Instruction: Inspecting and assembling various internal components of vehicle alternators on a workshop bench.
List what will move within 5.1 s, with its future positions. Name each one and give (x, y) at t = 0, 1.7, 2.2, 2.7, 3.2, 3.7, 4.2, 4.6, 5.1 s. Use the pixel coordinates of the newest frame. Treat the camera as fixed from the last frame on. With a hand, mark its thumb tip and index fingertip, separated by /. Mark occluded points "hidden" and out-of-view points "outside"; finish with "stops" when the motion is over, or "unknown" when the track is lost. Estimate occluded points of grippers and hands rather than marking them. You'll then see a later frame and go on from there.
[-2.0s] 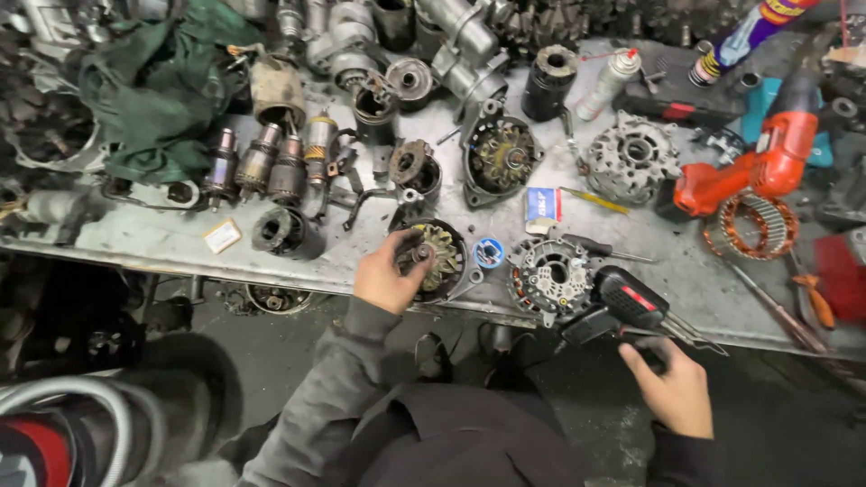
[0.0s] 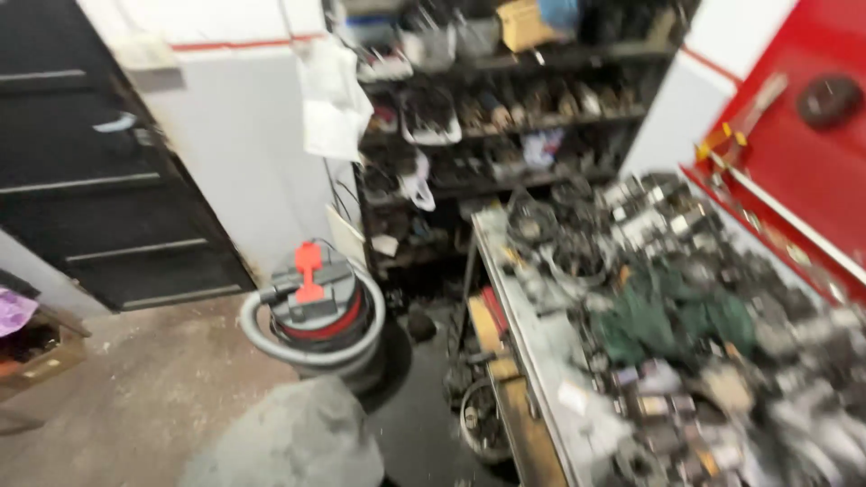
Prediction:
green cloth rag: (666, 319) (666, 319) (666, 319) (666, 319) (666, 319) (666, 319) (666, 319) (658, 296) (625, 330)
black plastic brush holder with connector: hidden outside outside (518, 140) (564, 293) (583, 394) outside outside (635, 323)

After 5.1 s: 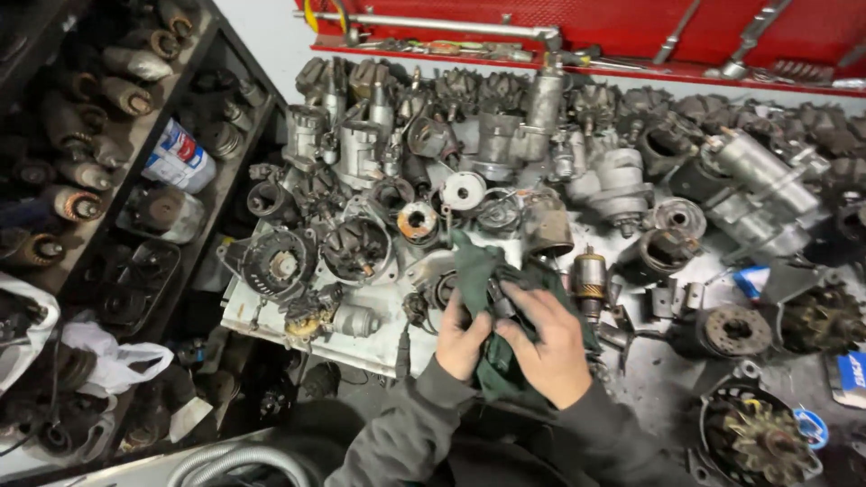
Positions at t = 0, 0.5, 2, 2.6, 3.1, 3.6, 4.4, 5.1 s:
green cloth rag: (498, 311) (491, 305) (515, 338) (512, 368) (518, 373) (535, 379) (501, 344) (540, 350)
black plastic brush holder with connector: (501, 303) (492, 325) hidden hidden hidden hidden hidden hidden
left hand: (478, 307)/(483, 274) (473, 321)/(491, 305) (500, 343)/(498, 319) (494, 345)/(511, 333) (513, 355)/(523, 339) (508, 385)/(509, 342) (488, 310)/(494, 328) (528, 349)/(541, 339)
right hand: (502, 326)/(512, 284) (498, 331)/(501, 310) (554, 323)/(542, 305) (538, 364)/(564, 342) (540, 379)/(561, 364) (575, 389)/(571, 358) (482, 379)/(507, 351) (523, 383)/(552, 358)

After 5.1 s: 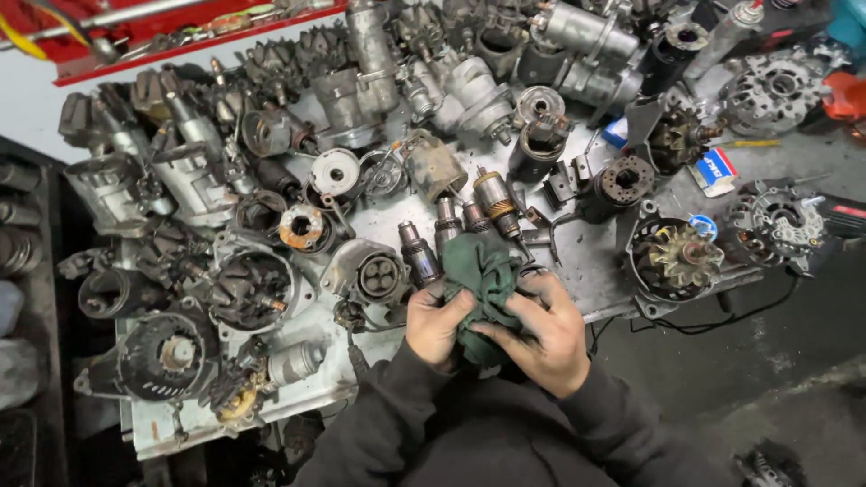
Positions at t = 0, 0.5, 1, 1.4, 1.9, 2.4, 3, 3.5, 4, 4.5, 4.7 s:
green cloth rag: (480, 291) (489, 294) (495, 301) (478, 320) (478, 338) (478, 326) (508, 321) (531, 317) (563, 316) (493, 359) (495, 375)
black plastic brush holder with connector: hidden hidden (531, 304) (519, 305) (501, 319) (502, 323) (503, 328) (490, 326) (463, 302) (466, 311) (465, 314)
left hand: (469, 295)/(476, 278) (488, 321)/(494, 297) (472, 312)/(480, 288) (418, 305)/(438, 288) (475, 331)/(478, 314) (480, 328)/(480, 307) (461, 313)/(472, 303) (487, 336)/(466, 290) (428, 278)/(466, 284) (445, 293)/(461, 294) (440, 298)/(457, 300)
right hand: (481, 330)/(495, 293) (487, 334)/(505, 306) (540, 323)/(540, 276) (537, 328)/(532, 279) (509, 343)/(506, 302) (483, 356)/(502, 323) (496, 357)/(531, 322) (497, 353)/(530, 319) (576, 334)/(592, 291) (484, 380)/(470, 348) (504, 372)/(482, 342)

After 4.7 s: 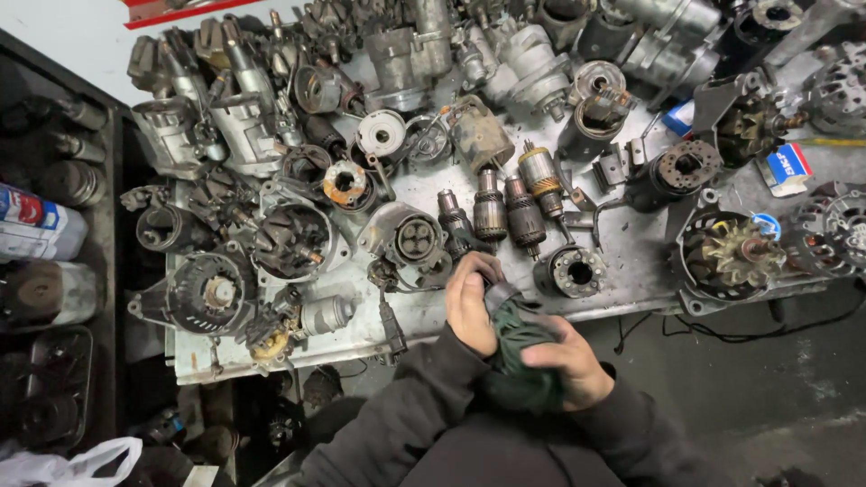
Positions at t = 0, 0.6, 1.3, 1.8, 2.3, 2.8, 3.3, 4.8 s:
green cloth rag: (521, 358) (542, 297) (533, 310) (537, 322) (502, 325) (494, 304) (500, 324) (489, 309)
black plastic brush holder with connector: (498, 292) (487, 293) (464, 287) (480, 301) (482, 292) hidden hidden (476, 332)
left hand: (475, 273)/(491, 278) (454, 263)/(485, 268) (473, 296)/(479, 268) (474, 290)/(488, 289) (484, 299)/(477, 268) (470, 275)/(487, 301) (484, 304)/(498, 281) (458, 285)/(501, 284)
right hand: (531, 356)/(510, 325) (531, 325)/(540, 291) (535, 311)/(546, 270) (559, 332)/(563, 303) (491, 345)/(498, 309) (503, 337)/(493, 317) (512, 361)/(517, 320) (500, 354)/(492, 314)

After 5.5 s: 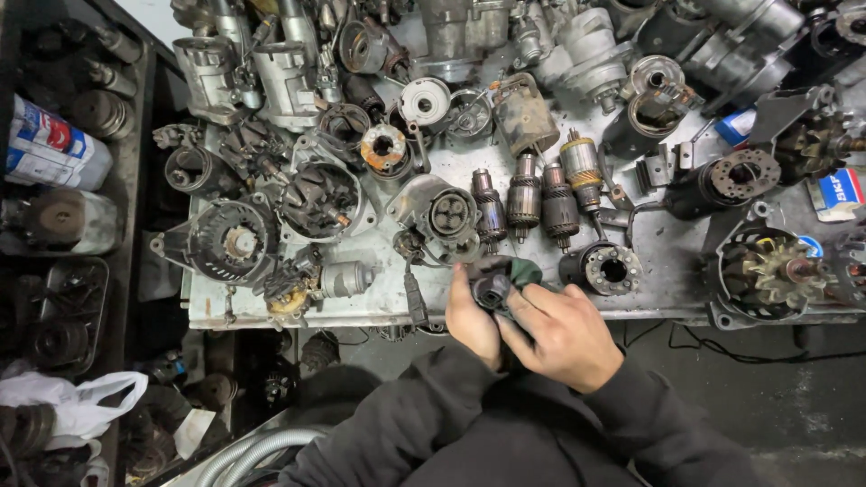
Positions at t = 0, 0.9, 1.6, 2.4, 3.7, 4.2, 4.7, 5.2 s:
green cloth rag: (524, 281) (531, 318) (528, 285) (476, 238) stops
black plastic brush holder with connector: (491, 291) (467, 280) (475, 265) (666, 293) outside hidden hidden hidden
alternator rear housing with stator and rectifier: (851, 273) (851, 273) (851, 273) (851, 273) outside outside outside (817, 415)
left hand: (458, 267)/(502, 261) (454, 258)/(497, 251) (441, 252)/(461, 226) (703, 298)/(681, 266) outside outside outside outside
right hand: (502, 321)/(506, 296) (550, 295)/(536, 269) (538, 280)/(536, 243) (675, 317)/(648, 284) outside outside outside outside/(865, 424)

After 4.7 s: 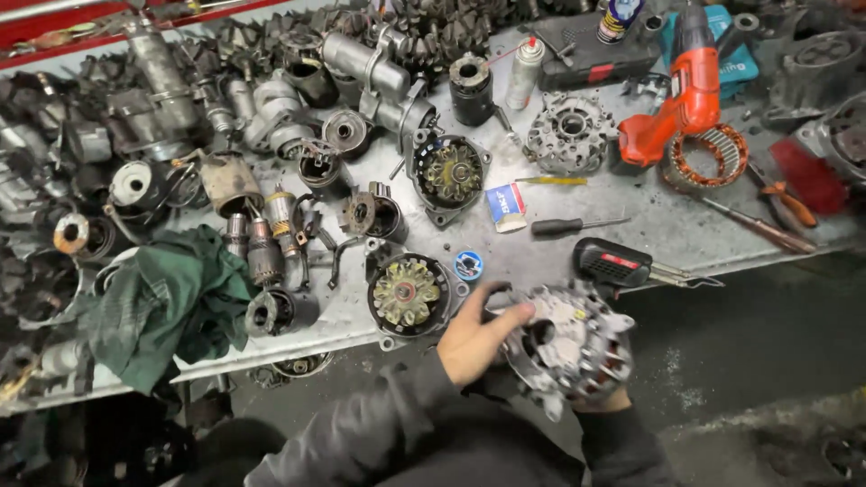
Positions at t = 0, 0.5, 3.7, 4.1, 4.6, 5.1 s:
black plastic brush holder with connector: hidden hidden (410, 430) (409, 402) (406, 344) (332, 289)
alternator rear housing with stator and rectifier: (568, 349) (458, 412) (469, 430) (461, 415) (424, 384) (328, 303)
left hand: (523, 307)/(511, 285) (456, 337)/(490, 356) (419, 462)/(417, 411) (418, 437)/(420, 381) (394, 366)/(403, 330) (351, 307)/(329, 275)
right hand: (571, 334)/(544, 312) (537, 449)/(521, 418) outside (472, 464)/(478, 420) (428, 387)/(434, 335) (406, 364)/(418, 260)

